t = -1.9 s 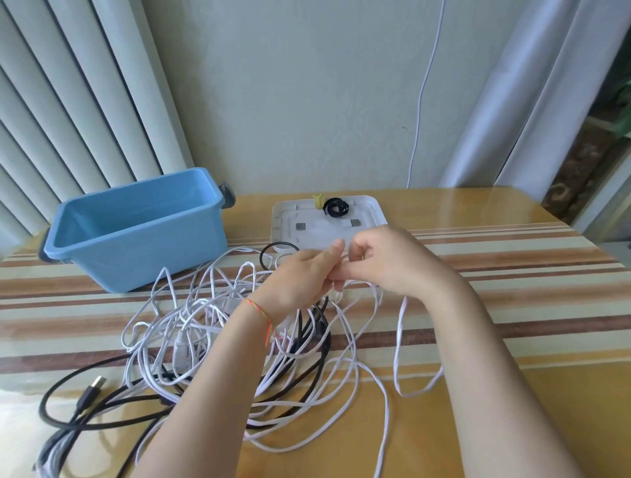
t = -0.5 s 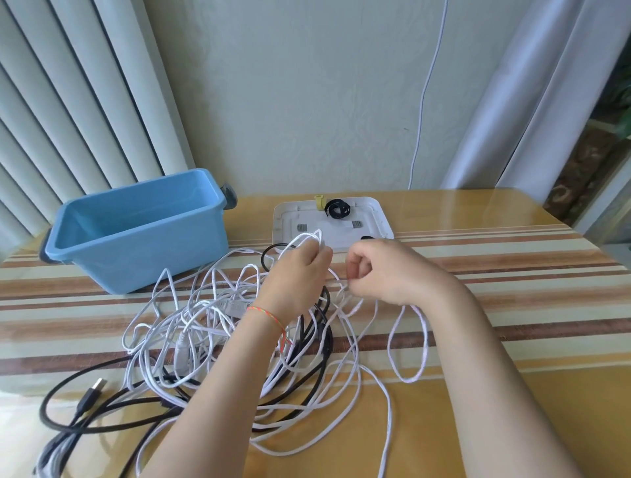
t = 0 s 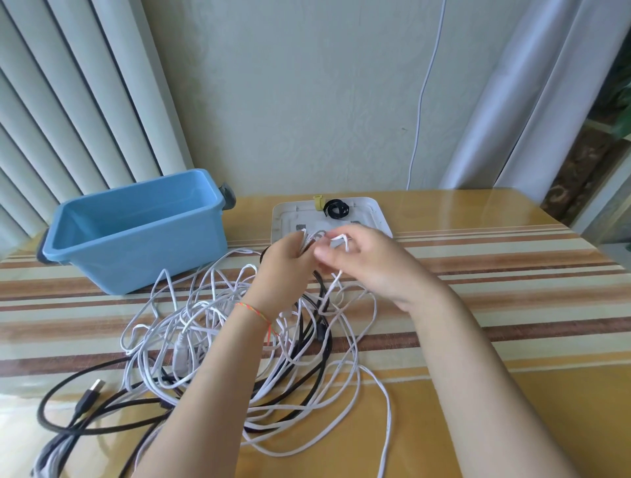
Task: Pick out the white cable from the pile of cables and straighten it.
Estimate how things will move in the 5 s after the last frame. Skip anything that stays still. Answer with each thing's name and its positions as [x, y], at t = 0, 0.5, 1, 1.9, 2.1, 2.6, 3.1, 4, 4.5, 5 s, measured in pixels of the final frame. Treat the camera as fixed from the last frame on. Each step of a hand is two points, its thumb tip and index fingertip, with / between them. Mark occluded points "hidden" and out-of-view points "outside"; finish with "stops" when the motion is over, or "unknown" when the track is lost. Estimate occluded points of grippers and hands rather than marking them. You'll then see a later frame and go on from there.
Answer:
long white cable: [325, 244] [337, 263] [311, 242] [316, 287] [288, 294] [249, 302] [243, 327] [225, 291] [240, 379] [306, 370]
left hand: [323, 237]/[301, 261] [327, 238]/[296, 257] [267, 218]/[264, 241] [329, 264]/[279, 274] [276, 257]/[242, 290] [248, 256]/[220, 297] [247, 290]/[182, 339] [164, 258]/[137, 312] [263, 272]/[268, 313] [322, 332]/[263, 390]
right hand: [320, 248]/[318, 243] [367, 225]/[359, 236] [371, 263]/[377, 263] [324, 269]/[337, 275] [343, 262]/[339, 270] [321, 243]/[307, 231] [292, 302]/[338, 311] [372, 281]/[367, 303] [231, 396]/[240, 410] [291, 264]/[318, 301]

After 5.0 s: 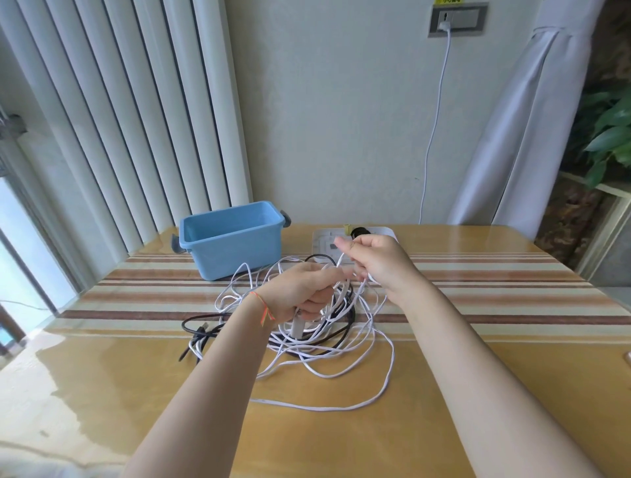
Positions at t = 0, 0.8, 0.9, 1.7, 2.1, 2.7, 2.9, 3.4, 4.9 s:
long white cable: [342, 291] [325, 279] [321, 276] [338, 276] [293, 268] [319, 301] [327, 295] [311, 277] [311, 235]
left hand: [351, 271]/[322, 291] [297, 250]/[288, 274] [287, 249]/[282, 272] [322, 243]/[297, 263] [258, 259]/[249, 278] [323, 245]/[325, 273] [331, 254]/[325, 280] [305, 247]/[297, 265] [316, 246]/[294, 252]
right hand: [336, 239]/[349, 258] [351, 276]/[346, 272] [356, 273]/[355, 268] [339, 250]/[340, 263] [379, 271]/[381, 271] [312, 285]/[315, 297] [328, 277]/[331, 269] [372, 279]/[366, 276] [358, 155]/[354, 162]

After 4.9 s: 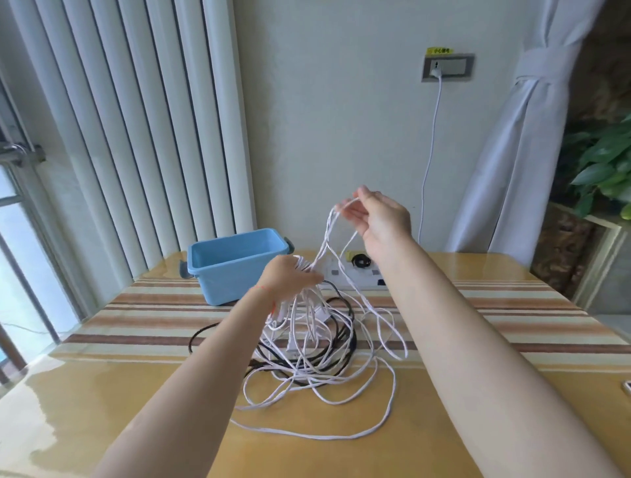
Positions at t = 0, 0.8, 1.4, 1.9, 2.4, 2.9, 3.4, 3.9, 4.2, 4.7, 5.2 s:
long white cable: [315, 264] [308, 256] [321, 279] [339, 280] [354, 285] [340, 292] [350, 283] [295, 282] [330, 295] [331, 299] [328, 300]
left hand: [320, 274]/[299, 280] [307, 217]/[316, 228] [333, 266]/[327, 278] [351, 267]/[344, 280] [347, 285]/[331, 288] [314, 277]/[321, 290] [352, 265]/[335, 275] [283, 263]/[271, 275] [326, 268]/[310, 279] [317, 275]/[301, 287] [315, 266]/[299, 284]
right hand: [359, 192]/[356, 199] [317, 278]/[317, 288] [380, 221]/[378, 229] [367, 240]/[364, 247] [404, 241]/[408, 251] [432, 258]/[423, 274] [366, 275]/[357, 260] [416, 272]/[412, 282] [383, 272]/[372, 263] [367, 283]/[376, 293] [388, 318]/[388, 325]

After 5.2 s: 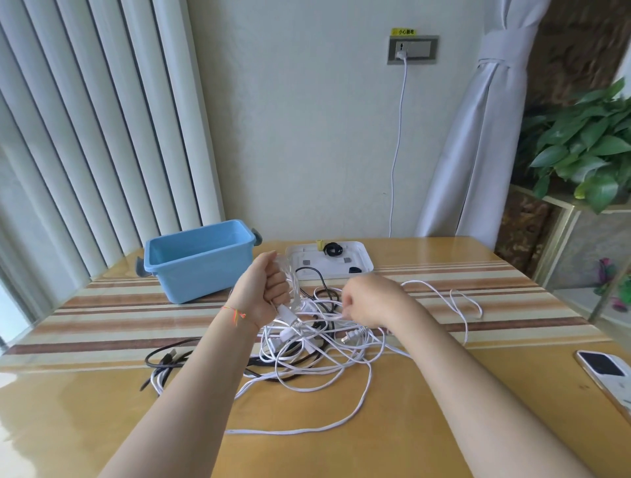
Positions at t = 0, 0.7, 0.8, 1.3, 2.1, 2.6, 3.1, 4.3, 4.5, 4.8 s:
long white cable: [294, 291] [329, 312] [322, 307] [290, 290] [305, 296] [258, 293] [286, 306] [316, 307] [302, 304] [285, 296]
left hand: [279, 257]/[262, 276] [324, 275]/[298, 297] [315, 276]/[286, 292] [266, 262]/[249, 288] [289, 260]/[264, 280] [218, 269]/[215, 292] [302, 270]/[304, 290] [310, 271]/[300, 298] [290, 263]/[285, 291] [262, 264]/[265, 288]
right hand: [355, 306]/[356, 312] [312, 270]/[331, 280] [320, 272]/[327, 283] [396, 256]/[385, 259] [305, 264]/[318, 288] [366, 281]/[369, 284] [300, 280]/[306, 286] [319, 267]/[326, 258] [318, 277]/[319, 272] [332, 278]/[327, 285]

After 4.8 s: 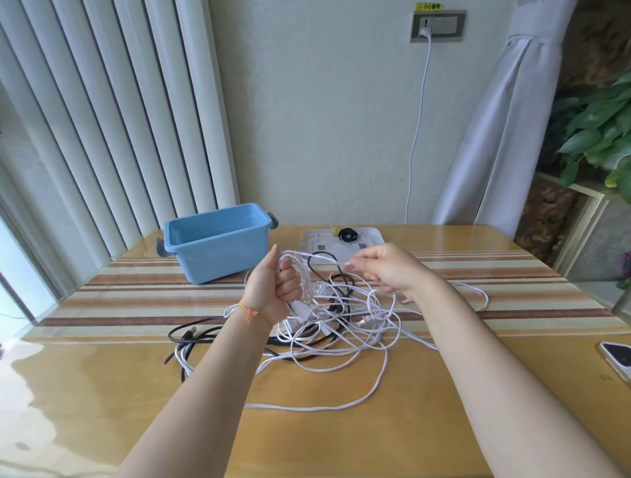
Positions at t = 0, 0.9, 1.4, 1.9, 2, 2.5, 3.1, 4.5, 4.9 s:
long white cable: [304, 278] [294, 264] [310, 288] [340, 298] [336, 295] [314, 280] [279, 266] [263, 265] [286, 278]
left hand: [281, 245]/[285, 269] [270, 240]/[275, 255] [322, 259]/[327, 280] [334, 263]/[307, 288] [325, 258]/[304, 286] [291, 251]/[283, 279] [249, 244]/[259, 258] [230, 243]/[238, 261] [297, 251]/[296, 275]
right hand: [351, 261]/[345, 268] [339, 311]/[344, 324] [317, 271]/[319, 278] [330, 257]/[340, 252] [337, 256]/[344, 248] [347, 259]/[356, 275] [338, 295]/[340, 296] [327, 291]/[334, 292] [303, 282]/[297, 287]

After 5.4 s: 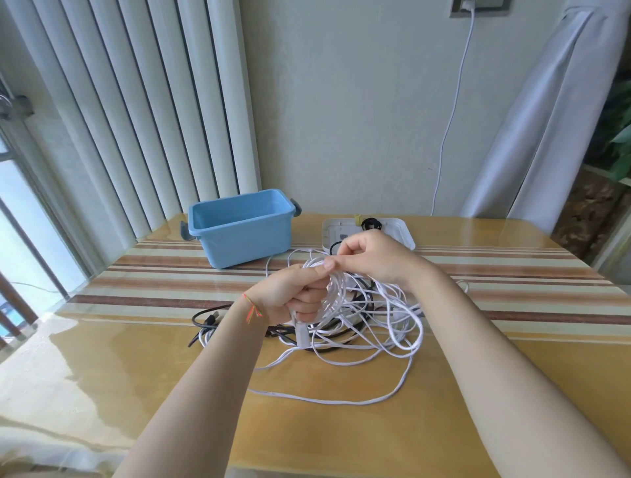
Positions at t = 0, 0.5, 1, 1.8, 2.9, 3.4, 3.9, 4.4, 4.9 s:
long white cable: [333, 291] [278, 271] [325, 281] [281, 254] [299, 251] [310, 250] [286, 237] [335, 253] [294, 253]
left hand: [335, 264]/[303, 281] [250, 241]/[254, 264] [316, 242]/[293, 271] [300, 248]/[300, 260] [326, 247]/[322, 271] [336, 260]/[329, 269] [308, 228]/[300, 244] [362, 266]/[344, 277] [316, 258]/[311, 260]
right hand: [324, 262]/[341, 271] [398, 238]/[396, 253] [330, 247]/[321, 252] [298, 292]/[305, 298] [322, 284]/[323, 291] [366, 284]/[359, 288] [352, 267]/[354, 269] [361, 234]/[360, 236] [373, 239]/[370, 242]

